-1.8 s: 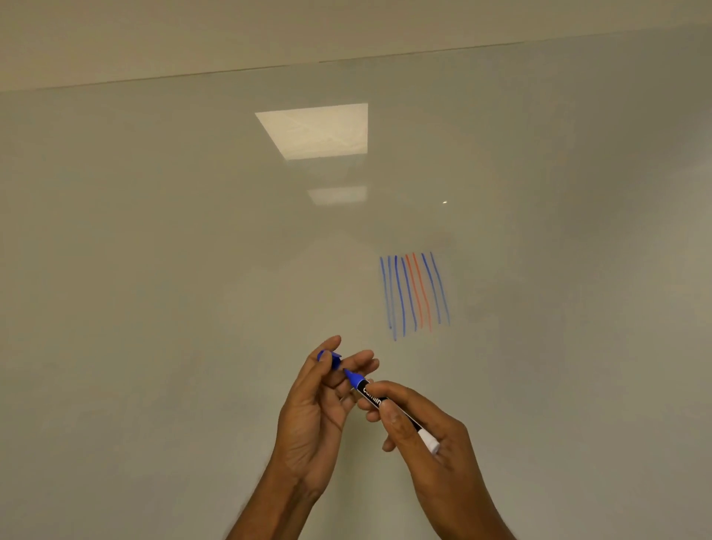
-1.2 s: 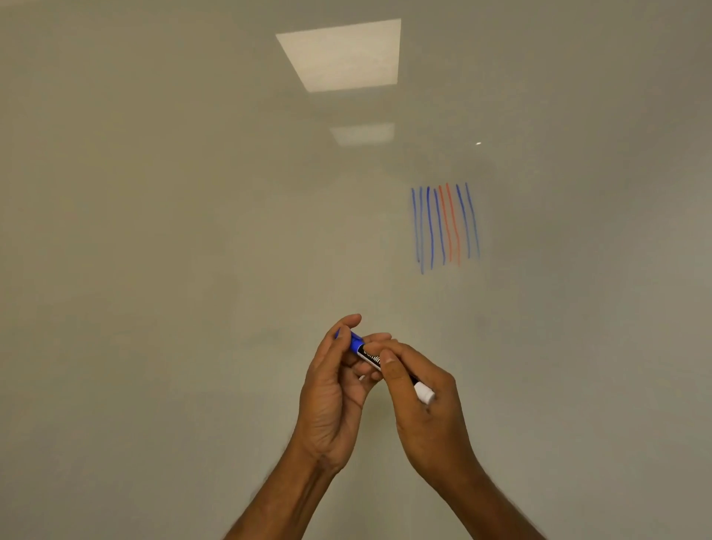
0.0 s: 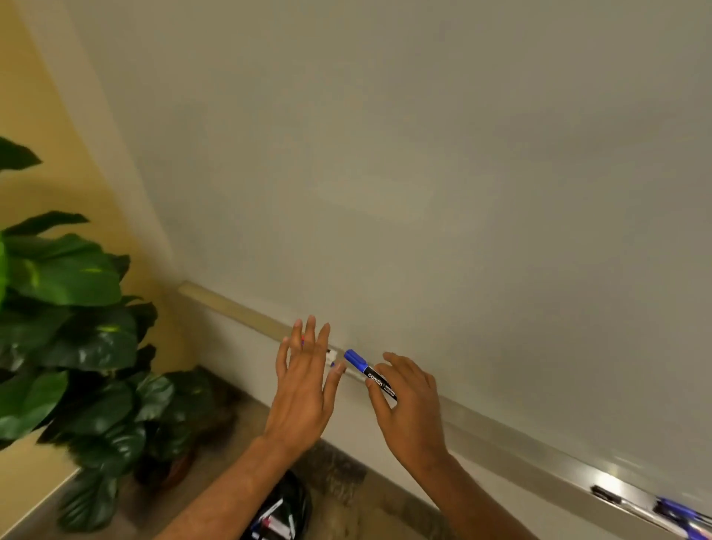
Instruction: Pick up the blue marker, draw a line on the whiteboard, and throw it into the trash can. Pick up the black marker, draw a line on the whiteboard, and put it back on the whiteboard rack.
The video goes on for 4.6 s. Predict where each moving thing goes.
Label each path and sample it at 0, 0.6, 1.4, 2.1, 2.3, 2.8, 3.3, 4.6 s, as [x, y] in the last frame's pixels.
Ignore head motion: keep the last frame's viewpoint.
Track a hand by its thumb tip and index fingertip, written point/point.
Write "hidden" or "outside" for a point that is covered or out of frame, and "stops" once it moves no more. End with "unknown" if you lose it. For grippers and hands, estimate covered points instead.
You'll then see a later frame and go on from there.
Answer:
blue marker with black barrel: [373, 376] [285, 451] [232, 486] hidden hidden hidden hidden hidden
left hand: [338, 363]/[324, 323] [232, 443]/[226, 413] [210, 458]/[202, 431] [338, 436]/[322, 399] [385, 437]/[369, 397] [514, 466]/[494, 419] [567, 479]/[546, 437] [569, 469]/[556, 440]
right hand: [369, 387]/[375, 368] [286, 458]/[288, 450] [263, 462]/[275, 450] [358, 443]/[378, 409] [403, 447]/[427, 412] [542, 489]/[575, 460] [622, 515]/[629, 494] [605, 503]/[603, 491]

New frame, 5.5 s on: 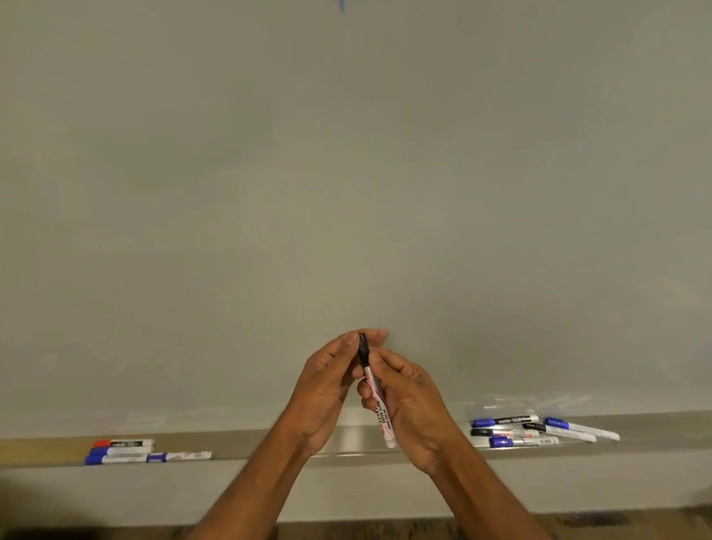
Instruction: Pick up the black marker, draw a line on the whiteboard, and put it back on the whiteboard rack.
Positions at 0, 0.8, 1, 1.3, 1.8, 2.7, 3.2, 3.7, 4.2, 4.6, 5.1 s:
black marker with white barrel: [377, 392] [323, 330] [324, 328] [353, 243] outside outside outside outside [550, 9] outside [278, 141]
left hand: [357, 337]/[381, 337] [285, 240]/[316, 250] [268, 207]/[305, 220] [213, 114]/[239, 108] outside outside outside outside outside outside [198, 79]/[234, 47]
right hand: [371, 357]/[351, 352] [291, 257]/[289, 319] [294, 249]/[280, 315] [333, 195]/[315, 166] outside outside outside outside outside outside [242, 137]/[216, 85]

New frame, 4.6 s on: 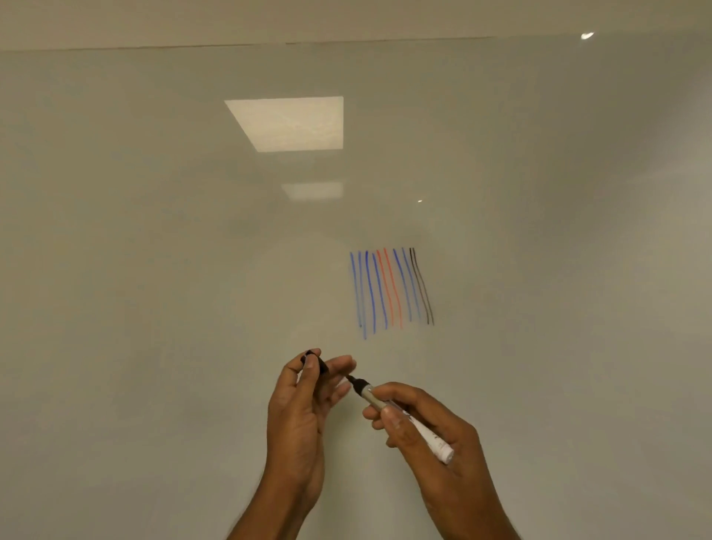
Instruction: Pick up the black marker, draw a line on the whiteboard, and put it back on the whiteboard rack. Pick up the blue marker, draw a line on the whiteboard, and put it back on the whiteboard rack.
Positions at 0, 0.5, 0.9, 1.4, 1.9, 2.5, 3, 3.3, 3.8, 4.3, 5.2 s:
black marker with white barrel: [402, 419] [352, 455] [337, 477] outside outside outside outside outside outside stops
left hand: [310, 360]/[324, 356] [302, 413]/[320, 392] [292, 441]/[305, 419] [204, 536]/[234, 518] outside outside outside outside outside outside outside
right hand: [391, 423]/[375, 395] [340, 466]/[327, 435] [328, 476]/[310, 455] outside outside outside outside outside outside outside outside

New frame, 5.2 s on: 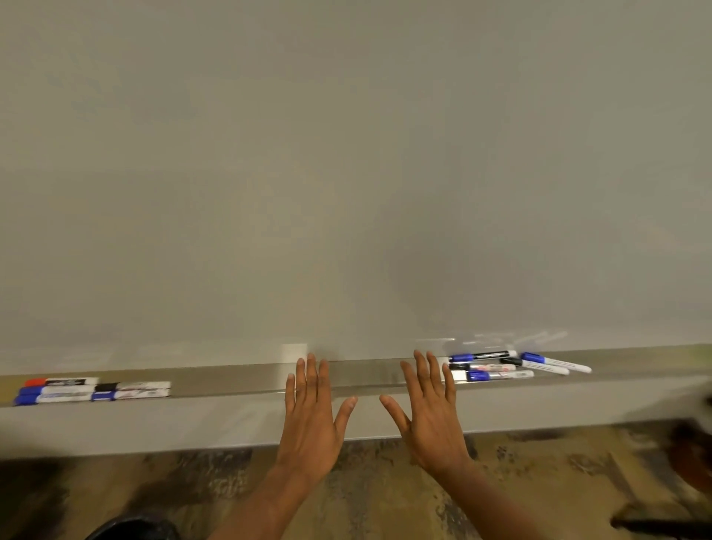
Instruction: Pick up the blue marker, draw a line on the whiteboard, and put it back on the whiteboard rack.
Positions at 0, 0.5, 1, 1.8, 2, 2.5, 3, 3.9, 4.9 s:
blue marker with white barrel: [500, 375] [500, 375] [500, 375] [482, 377] [470, 379] [453, 376] [448, 360] [381, 312] outside
left hand: [352, 398]/[321, 357] [422, 396]/[393, 355] [444, 399]/[412, 365] [443, 403]/[411, 371] [443, 404]/[412, 371] [426, 395]/[412, 366] [416, 359]/[414, 341] [365, 221]/[402, 243] unknown
right hand: [386, 398]/[406, 361] [492, 391]/[493, 372] [494, 402]/[492, 375] [468, 397]/[465, 375] [455, 396]/[453, 376] [437, 385]/[435, 370] [435, 359]/[429, 342] [383, 244]/[341, 289] unknown

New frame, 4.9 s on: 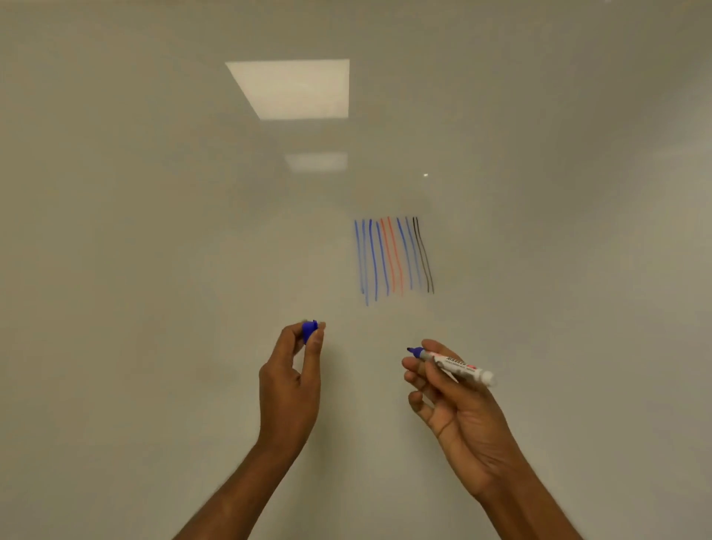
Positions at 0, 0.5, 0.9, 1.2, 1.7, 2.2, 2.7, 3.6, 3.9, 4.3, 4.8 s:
blue marker with white barrel: [451, 366] [465, 311] [461, 264] [454, 245] [463, 295] [460, 241] [475, 309] [368, 393] [350, 403] [351, 422] [301, 486]
left hand: [316, 336]/[318, 324] [325, 283]/[318, 261] [333, 272]/[324, 254] [335, 271]/[324, 251] [335, 271]/[323, 251] [334, 272]/[323, 253] [334, 271]/[322, 252] [294, 339]/[316, 328] [298, 364]/[317, 345] [299, 389]/[318, 375] [254, 464]/[269, 438]
right hand: [428, 366]/[419, 347] [451, 291]/[446, 291] [447, 251]/[448, 250] [442, 231]/[442, 233] [449, 282]/[448, 283] [446, 231]/[446, 230] [458, 300]/[458, 302] [363, 383]/[346, 369] [349, 405]/[330, 386] [349, 421]/[330, 402] [290, 484]/[280, 473]

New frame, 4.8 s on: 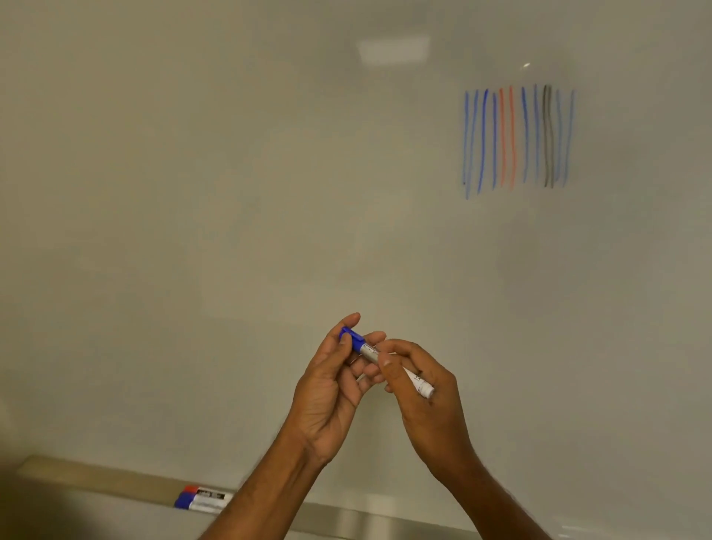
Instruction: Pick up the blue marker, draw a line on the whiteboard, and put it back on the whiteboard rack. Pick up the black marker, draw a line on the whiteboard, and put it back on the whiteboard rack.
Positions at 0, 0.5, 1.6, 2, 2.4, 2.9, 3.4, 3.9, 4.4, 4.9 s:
blue marker with white barrel: [388, 364] [320, 447] [265, 505] [260, 507] stops
left hand: [347, 339]/[360, 321] [277, 432]/[293, 418] [242, 527]/[232, 496] [257, 537]/[251, 490] [255, 530]/[251, 491] [299, 518]/[287, 493] [400, 533]/[376, 494] outside/[470, 508] outside/[504, 526] outside/[516, 526]
right hand: [386, 358]/[374, 349] [326, 452]/[324, 453] [268, 502]/[273, 495] [265, 512]/[268, 499] [274, 499]/[282, 503] [319, 516]/[324, 498] [422, 538]/[427, 513] outside outside outside

